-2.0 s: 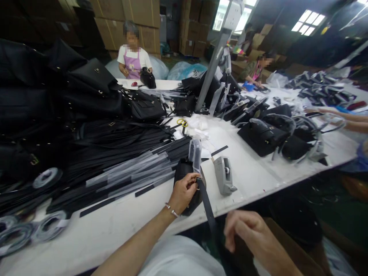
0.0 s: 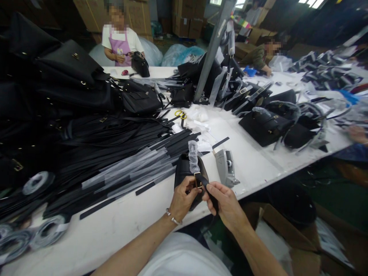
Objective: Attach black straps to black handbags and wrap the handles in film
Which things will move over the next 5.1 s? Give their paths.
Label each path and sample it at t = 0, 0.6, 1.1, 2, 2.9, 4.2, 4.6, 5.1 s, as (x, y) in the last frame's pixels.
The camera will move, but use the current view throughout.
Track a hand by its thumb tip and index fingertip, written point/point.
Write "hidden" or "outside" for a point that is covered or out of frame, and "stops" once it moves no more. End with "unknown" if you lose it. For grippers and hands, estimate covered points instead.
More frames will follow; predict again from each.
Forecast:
small black handbag with film-wrapped handle: (188, 174) (189, 178) (186, 180) (186, 185) stops
black shoulder strap: (212, 200) (213, 211) (218, 222) (223, 229) (220, 229) (206, 228) (208, 229) (219, 238)
left hand: (200, 189)/(200, 181) (202, 193)/(203, 189) (201, 200)/(201, 195) (203, 208)/(204, 204) (203, 210)/(206, 209) (202, 207)/(207, 204) (203, 207)/(207, 203) (205, 216)/(212, 215)
right hand: (208, 185)/(206, 192) (209, 194)/(211, 202) (212, 206)/(215, 214) (214, 210)/(217, 215) (213, 209)/(213, 211) (212, 210)/(210, 211) (213, 211)/(211, 210) (214, 214)/(214, 216)

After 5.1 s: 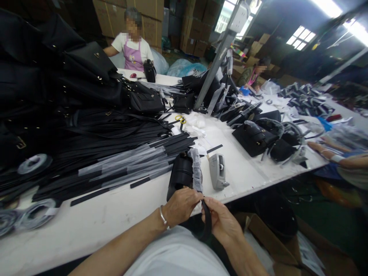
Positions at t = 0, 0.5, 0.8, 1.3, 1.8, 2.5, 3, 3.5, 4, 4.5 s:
black shoulder strap: (208, 219) (208, 214) (206, 212) (208, 213) (202, 214) (204, 215) (206, 214) (208, 217) (210, 216) (198, 206)
left hand: (197, 202)/(203, 201) (202, 194)/(201, 191) (201, 190)/(202, 194) (200, 194)/(200, 197) (196, 198)/(196, 200) (199, 196)/(198, 198) (198, 196)/(199, 197) (197, 195)/(197, 195) (201, 197)/(199, 196) (196, 196)/(198, 195)
right hand: (205, 198)/(205, 202) (208, 193)/(207, 194) (207, 192)/(206, 194) (206, 194)/(206, 197) (202, 196)/(203, 201) (203, 195)/(202, 200) (203, 195)/(203, 198) (202, 195)/(203, 202) (202, 197)/(203, 203) (200, 197)/(200, 200)

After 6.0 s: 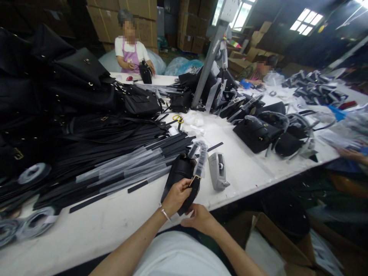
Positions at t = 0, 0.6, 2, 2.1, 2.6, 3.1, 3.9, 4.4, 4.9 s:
black shoulder strap: (190, 201) (218, 171) (212, 184) (215, 187) (179, 195) (177, 205) (186, 209) (187, 191) (192, 198)
left hand: (195, 189)/(196, 184) (193, 189)/(192, 191) (188, 192)/(192, 186) (189, 191)/(192, 190) (172, 212)/(173, 222) (170, 238)/(171, 242) (187, 221)/(190, 224) unknown
right hand: (183, 224)/(183, 216) (214, 192)/(213, 187) (195, 172)/(187, 179) (191, 169)/(185, 176) (189, 156)/(189, 158) (189, 152)/(188, 154) (188, 195)/(187, 198) (190, 244)/(185, 226) (184, 240)/(180, 226)

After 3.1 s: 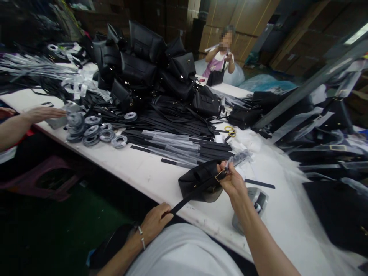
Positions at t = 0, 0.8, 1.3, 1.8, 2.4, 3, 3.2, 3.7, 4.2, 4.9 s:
black shoulder strap: (191, 195) (200, 203) (210, 189) (211, 199) (205, 193) (202, 183) (199, 183) stops
left hand: (172, 214)/(171, 218) (195, 212)/(195, 219) unknown
right hand: (228, 162)/(227, 162) (209, 192)/(205, 195) (190, 228)/(193, 213) (186, 221)/(188, 210) (210, 199)/(208, 198) (209, 181)/(207, 182) (205, 181)/(204, 181) (202, 184)/(201, 188) (201, 183)/(200, 185) (200, 185)/(197, 185)

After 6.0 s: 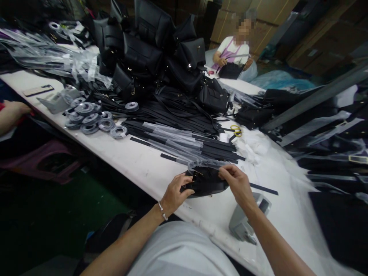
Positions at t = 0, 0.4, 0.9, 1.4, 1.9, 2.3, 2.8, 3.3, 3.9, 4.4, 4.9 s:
small black handbag with film-wrapped handle: (205, 179) (208, 180) (207, 179) (207, 181) (206, 181) (205, 181) (205, 182) (208, 182) (211, 183) (212, 181) (212, 181)
black shoulder strap: (209, 186) (213, 198) (214, 200) (212, 199) (207, 196) (208, 196) (207, 193) (190, 189) (205, 189) stops
left hand: (193, 190)/(193, 182) (195, 195)/(194, 189) (198, 194)/(194, 193) (197, 193)/(192, 190) (194, 188)/(191, 189) (197, 192)/(189, 189) (192, 190)/(186, 199) (174, 205)/(169, 210) (195, 199)/(195, 200) (197, 193)/(195, 196) (197, 189)/(197, 191)
right hand: (215, 174)/(216, 175) (210, 175)/(201, 180) (205, 183)/(204, 182) (206, 181)/(205, 179) (205, 180)/(207, 176) (204, 181)/(205, 178) (205, 179)/(206, 178) (216, 172)/(219, 173) (208, 182)/(209, 180) (201, 191)/(203, 183) (202, 191)/(203, 181)

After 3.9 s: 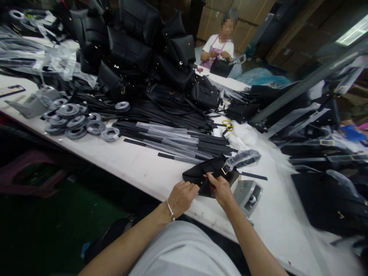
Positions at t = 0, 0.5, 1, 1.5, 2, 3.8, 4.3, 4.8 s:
small black handbag with film-wrapped handle: (210, 176) (211, 173) (211, 173) (210, 173) (210, 175) (212, 171) (217, 174) (221, 173)
black shoulder strap: (205, 182) (204, 178) (205, 179) (205, 177) (203, 175) (201, 174) (205, 176) (208, 177)
left hand: (197, 192)/(197, 193) (198, 186)/(197, 189) (197, 183)/(198, 184) (200, 181)/(198, 181) (202, 178)/(194, 177) (201, 178)/(198, 175) (202, 181)/(203, 178) (202, 183)/(213, 178)
right hand: (208, 174)/(208, 173) (203, 184)/(203, 176) (204, 183)/(203, 175) (201, 179)/(202, 174) (201, 179)/(201, 176) (200, 179)/(201, 173) (207, 180)/(208, 171) (216, 179)/(217, 169)

